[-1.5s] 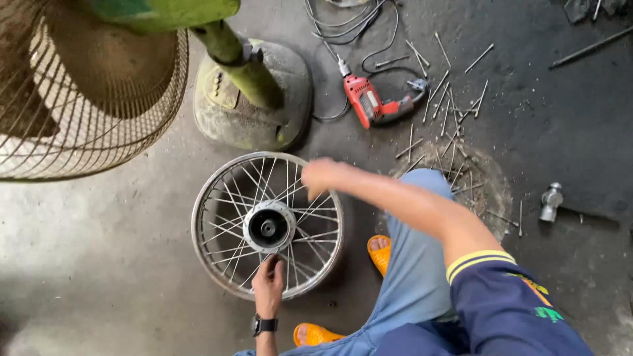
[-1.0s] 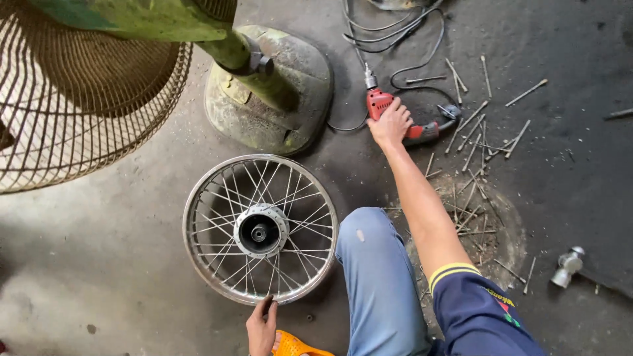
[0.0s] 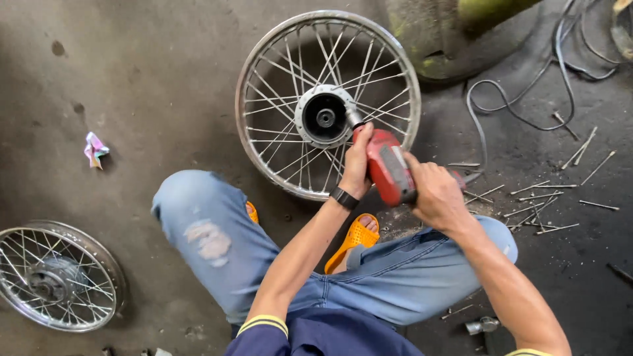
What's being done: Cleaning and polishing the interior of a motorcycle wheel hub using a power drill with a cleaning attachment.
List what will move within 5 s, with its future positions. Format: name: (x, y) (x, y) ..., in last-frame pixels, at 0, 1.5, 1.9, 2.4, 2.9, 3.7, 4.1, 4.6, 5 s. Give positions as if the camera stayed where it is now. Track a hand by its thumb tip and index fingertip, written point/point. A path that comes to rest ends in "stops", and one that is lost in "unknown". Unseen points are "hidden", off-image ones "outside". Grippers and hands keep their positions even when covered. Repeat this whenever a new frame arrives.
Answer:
red corded power drill: (386, 165) (412, 145) (367, 134) (351, 151) (346, 176) (339, 165) (337, 161) (338, 156) (356, 92)
left hand: (372, 125)/(380, 135) (229, 105)/(230, 106) (216, 104)/(209, 94) (330, 112)/(343, 102) (333, 142)/(335, 132) (322, 124)/(324, 119) (321, 122)/(322, 115) (313, 110)/(321, 111) (282, 19)/(300, 30)
right hand: (417, 207)/(409, 152) (436, 197)/(440, 138) (382, 184)/(394, 134) (363, 194)/(382, 147) (357, 203)/(364, 164) (347, 187)/(353, 150) (344, 180)/(350, 142) (349, 177)/(353, 139) (335, 132)/(370, 90)

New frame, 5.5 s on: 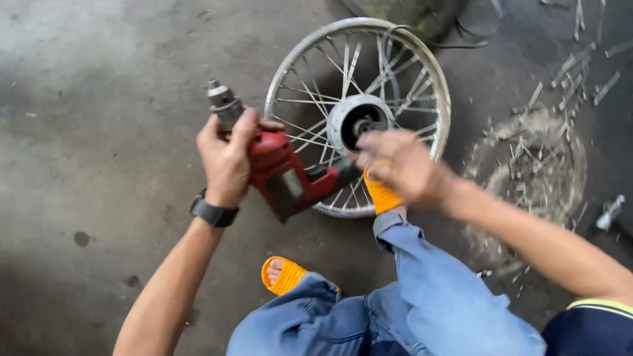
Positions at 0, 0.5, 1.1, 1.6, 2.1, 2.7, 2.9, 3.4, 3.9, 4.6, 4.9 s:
red corded power drill: (277, 168) (347, 190) (394, 181) (389, 179) (385, 181) (386, 183) (388, 184) (387, 188) (386, 193) (387, 193) (380, 185)
metal T-handle chuck key: hidden hidden (490, 152) (440, 163) (419, 150) (401, 155) (391, 158) (385, 160) (380, 164) (377, 161) (376, 159)
left hand: (262, 110)/(262, 115) (366, 169)/(361, 161) (389, 153)/(384, 151) (375, 156)/(371, 144) (377, 161)/(367, 148) (377, 166)/(372, 150) (376, 168)/(371, 150) (381, 172)/(373, 153) (382, 173)/(375, 155) (382, 173)/(374, 156) (364, 165)/(362, 146)
right hand: (363, 178)/(359, 167) (423, 161)/(431, 159) (486, 160)/(489, 156) (436, 164)/(432, 168) (418, 155)/(426, 149) (406, 159)/(407, 147) (397, 160)/(394, 151) (386, 151)/(385, 158) (380, 152)/(382, 174) (377, 145)/(377, 163) (379, 152)/(382, 165)

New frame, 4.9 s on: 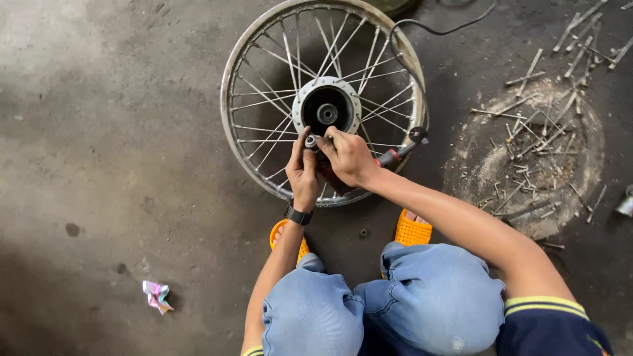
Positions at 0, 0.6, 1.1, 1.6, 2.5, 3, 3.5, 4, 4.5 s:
red corded power drill: (328, 170) (338, 173) (336, 175) (339, 179) (341, 174) (339, 174) (339, 174) (340, 184) (348, 173)
metal T-handle chuck key: (320, 142) (326, 148) (331, 151) (341, 167) (335, 151) (335, 151) (340, 151) (340, 165) hidden
left hand: (309, 149)/(307, 129) (312, 143)/(314, 137) (314, 148)/(316, 144) (325, 162)/(327, 158) (320, 148)/(323, 141) (318, 149)/(322, 141) (318, 150)/(322, 144) (322, 165)/(325, 159) (331, 169)/(336, 162)
right hand: (321, 134)/(330, 148) (331, 153)/(330, 151) (337, 162)/(330, 152) (339, 161)/(344, 173) (343, 156)/(340, 146) (342, 156)/(337, 144) (335, 155)/(339, 119) (351, 165)/(341, 163) (342, 183)/(345, 182)

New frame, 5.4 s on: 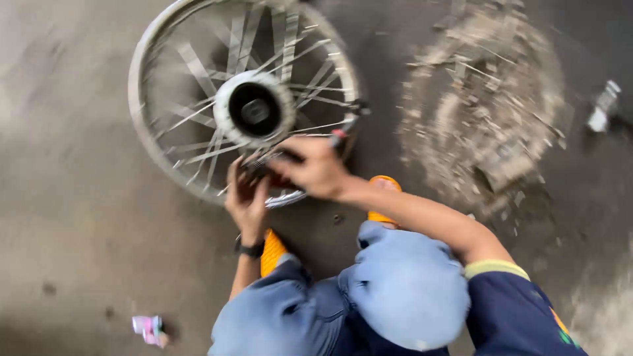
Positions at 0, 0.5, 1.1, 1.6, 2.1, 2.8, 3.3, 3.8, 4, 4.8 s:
red corded power drill: (280, 173) (262, 182) (263, 176) (277, 175) (285, 172) (366, 128) (413, 106) (411, 91) (408, 93) (401, 97)
metal T-handle chuck key: hidden (243, 164) (239, 172) (285, 177) (290, 180) (406, 142) (437, 113) (408, 110) (407, 112) (412, 106)
left hand: (267, 176)/(241, 156) (254, 174)/(225, 152) (275, 164)/(237, 149) (294, 175)/(262, 161) (297, 179)/(268, 163) (407, 155)/(393, 105) (439, 118)/(433, 88) (420, 107)/(399, 73) (418, 110)/(398, 78) (419, 110)/(396, 79)
right hand: (270, 160)/(269, 152) (254, 176)/(247, 173) (249, 166)/(226, 167) (246, 121)/(239, 100) (270, 104)/(255, 92) (394, 120)/(384, 108) (425, 113)/(426, 96) (413, 95)/(409, 96) stops

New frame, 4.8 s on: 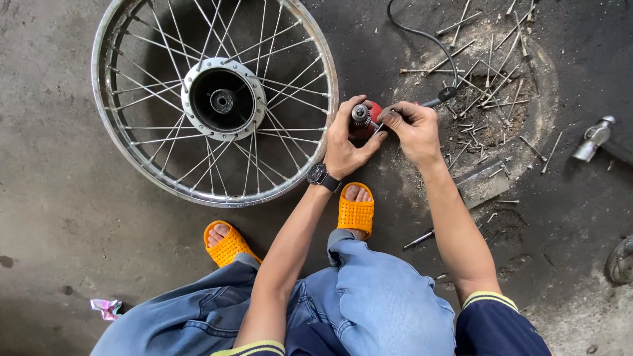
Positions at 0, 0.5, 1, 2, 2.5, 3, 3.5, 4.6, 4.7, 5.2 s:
red corded power drill: (368, 116) (371, 123) (374, 127) (376, 128) (365, 125) (368, 116) (363, 116) (364, 125) (367, 124) (370, 127)
metal T-handle chuck key: (379, 127) (380, 139) (382, 145) (407, 129) (392, 102) (397, 113) (373, 129) (374, 138) (376, 139) (374, 125)
left hand: (385, 133)/(364, 96) (384, 143)/(364, 115) (384, 147)/(367, 119) (381, 151)/(359, 101) (368, 127)/(356, 108) (373, 119)/(363, 96) (381, 147)/(359, 98) (374, 142)/(354, 116) (379, 140)/(357, 115) (375, 134)/(368, 118)
right hand: (379, 111)/(378, 119) (494, 63)/(480, 59) (416, 62)/(420, 58) (419, 109)/(412, 117) (407, 102)/(393, 102) (419, 97)/(406, 107) (382, 113)/(378, 125) (448, 39)/(431, 43) (517, 101)/(456, 60) (380, 120)/(374, 104)

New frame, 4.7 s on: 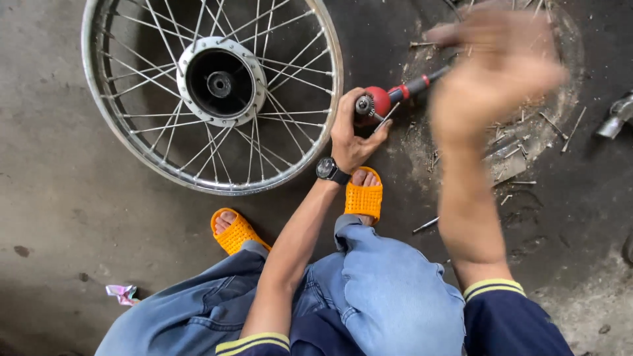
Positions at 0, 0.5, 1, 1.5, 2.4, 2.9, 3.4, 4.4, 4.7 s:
red corded power drill: (375, 103) (378, 106) (375, 93) (373, 78) (368, 82) (373, 87) (379, 94) (385, 89) (386, 90)
metal T-handle chuck key: (385, 119) (382, 103) (407, 91) (385, 95) (378, 91) (381, 100) (382, 114) (480, 58) (475, 56)
left hand: (388, 120)/(364, 93) (384, 113)/(376, 95) (371, 96)/(367, 69) (378, 88)/(368, 49) (387, 99)/(361, 47) (382, 105)/(366, 72) (383, 115)/(369, 82) (376, 97)/(367, 67) (377, 98)/(369, 68)
right hand: (553, 68)/(480, 22) (389, 97)/(383, 80) (433, 82)/(429, 85) (401, 81)/(401, 83) (394, 70)/(395, 76) (475, 25)/(460, 26) (559, 59)/(573, 39) (479, 62)/(484, 52) (466, 57)/(467, 47)

